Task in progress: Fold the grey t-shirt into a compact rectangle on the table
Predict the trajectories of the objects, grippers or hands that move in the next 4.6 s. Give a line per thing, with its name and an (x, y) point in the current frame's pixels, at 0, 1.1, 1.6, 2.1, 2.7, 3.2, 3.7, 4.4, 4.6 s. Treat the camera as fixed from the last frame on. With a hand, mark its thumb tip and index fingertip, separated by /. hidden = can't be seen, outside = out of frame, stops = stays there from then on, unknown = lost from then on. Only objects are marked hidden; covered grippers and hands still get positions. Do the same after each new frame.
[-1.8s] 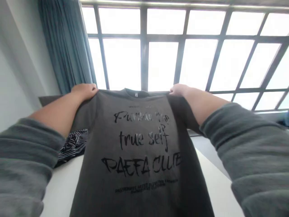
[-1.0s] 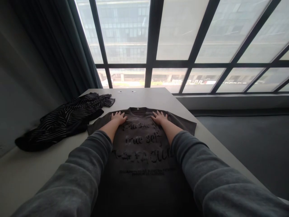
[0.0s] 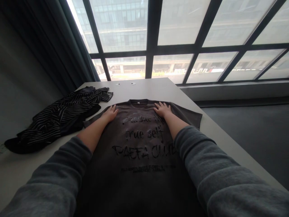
left hand: (118, 111)/(116, 107) (96, 120)/(95, 116) (93, 120)/(94, 117) (92, 121)/(94, 119) (93, 121)/(93, 119) stops
right hand: (153, 108)/(155, 103) (171, 109)/(172, 105) (186, 113)/(185, 109) (191, 113)/(195, 110) (202, 109)/(205, 106) (199, 116)/(197, 113) unknown

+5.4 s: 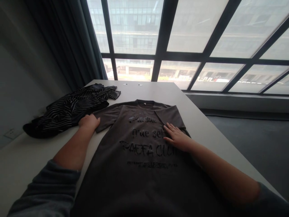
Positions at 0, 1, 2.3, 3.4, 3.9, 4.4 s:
left hand: (100, 118)/(93, 118) (100, 104)/(101, 101) (116, 130)/(113, 126) (114, 143)/(116, 135) (112, 145)/(114, 135) (112, 145)/(114, 135)
right hand: (162, 138)/(163, 126) (167, 152)/(163, 137) (168, 151)/(163, 138) (183, 134)/(183, 130) (180, 136)/(181, 131) (180, 140)/(182, 132)

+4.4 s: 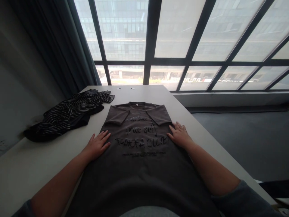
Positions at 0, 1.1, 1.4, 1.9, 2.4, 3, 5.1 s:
grey printed t-shirt: (141, 151) (141, 151) (141, 151) (141, 151) (141, 151) (141, 151) (145, 146)
left hand: (109, 143)/(110, 134) (107, 209)/(116, 204) (132, 152)/(135, 144) (139, 178)/(148, 164) (112, 214)/(124, 195) (70, 208)/(70, 205) (106, 207)/(114, 201)
right hand: (168, 134)/(169, 127) outside/(170, 209) (156, 167)/(150, 151) (164, 203)/(151, 186) (166, 203)/(157, 179) (132, 156)/(131, 151) (127, 113)/(130, 109)

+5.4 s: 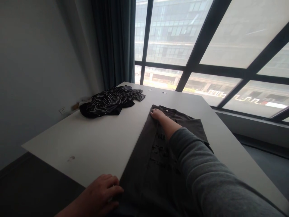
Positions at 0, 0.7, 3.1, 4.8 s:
left hand: (113, 198)/(121, 194) (117, 202)/(119, 206) outside (156, 200)/(157, 185)
right hand: (150, 112)/(152, 109) (152, 108)/(153, 105) (168, 119)/(171, 115) unknown

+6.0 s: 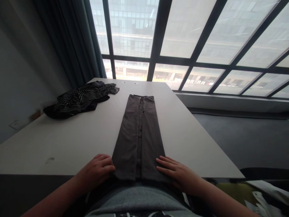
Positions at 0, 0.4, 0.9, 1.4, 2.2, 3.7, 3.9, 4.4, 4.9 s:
grey printed t-shirt: (140, 133) (144, 137) (147, 116) (144, 109) (145, 108) (146, 117) stops
left hand: (108, 170)/(114, 171) (113, 160)/(116, 161) (125, 116)/(125, 115) (128, 117)/(127, 114) (131, 120)/(130, 116) (127, 122)/(127, 119) (130, 125)/(131, 120) (138, 133)/(139, 125) (137, 133)/(137, 125)
right hand: (169, 181)/(155, 168) (173, 157)/(168, 157) (162, 118)/(159, 118) (158, 121)/(157, 117) (155, 122)/(157, 120) (159, 125)/(155, 123) (156, 127)/(153, 122) (146, 135)/(145, 126) (145, 138)/(145, 127)

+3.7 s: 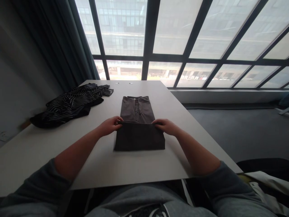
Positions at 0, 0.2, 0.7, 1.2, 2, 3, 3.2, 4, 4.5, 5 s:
grey printed t-shirt: (139, 124) (138, 122) (138, 123) (138, 123) (138, 123) (138, 128) (138, 126) (139, 137) (139, 136) (139, 142)
left hand: (123, 126)/(123, 123) (126, 129)/(127, 123) (135, 136)/(135, 128) (134, 137)/(133, 127) (125, 133)/(127, 127) (127, 101)/(128, 98) (125, 99)/(123, 93) (121, 119)/(123, 118) (127, 109)/(127, 113) (134, 115)/(133, 112)
right hand: (156, 126)/(152, 125) (153, 129)/(150, 123) (143, 137)/(142, 128) (143, 140)/(142, 129) (147, 136)/(145, 126) (145, 100)/(144, 98) (146, 99)/(146, 96) (154, 119)/(152, 119) (156, 115)/(151, 115) (141, 116)/(141, 110)

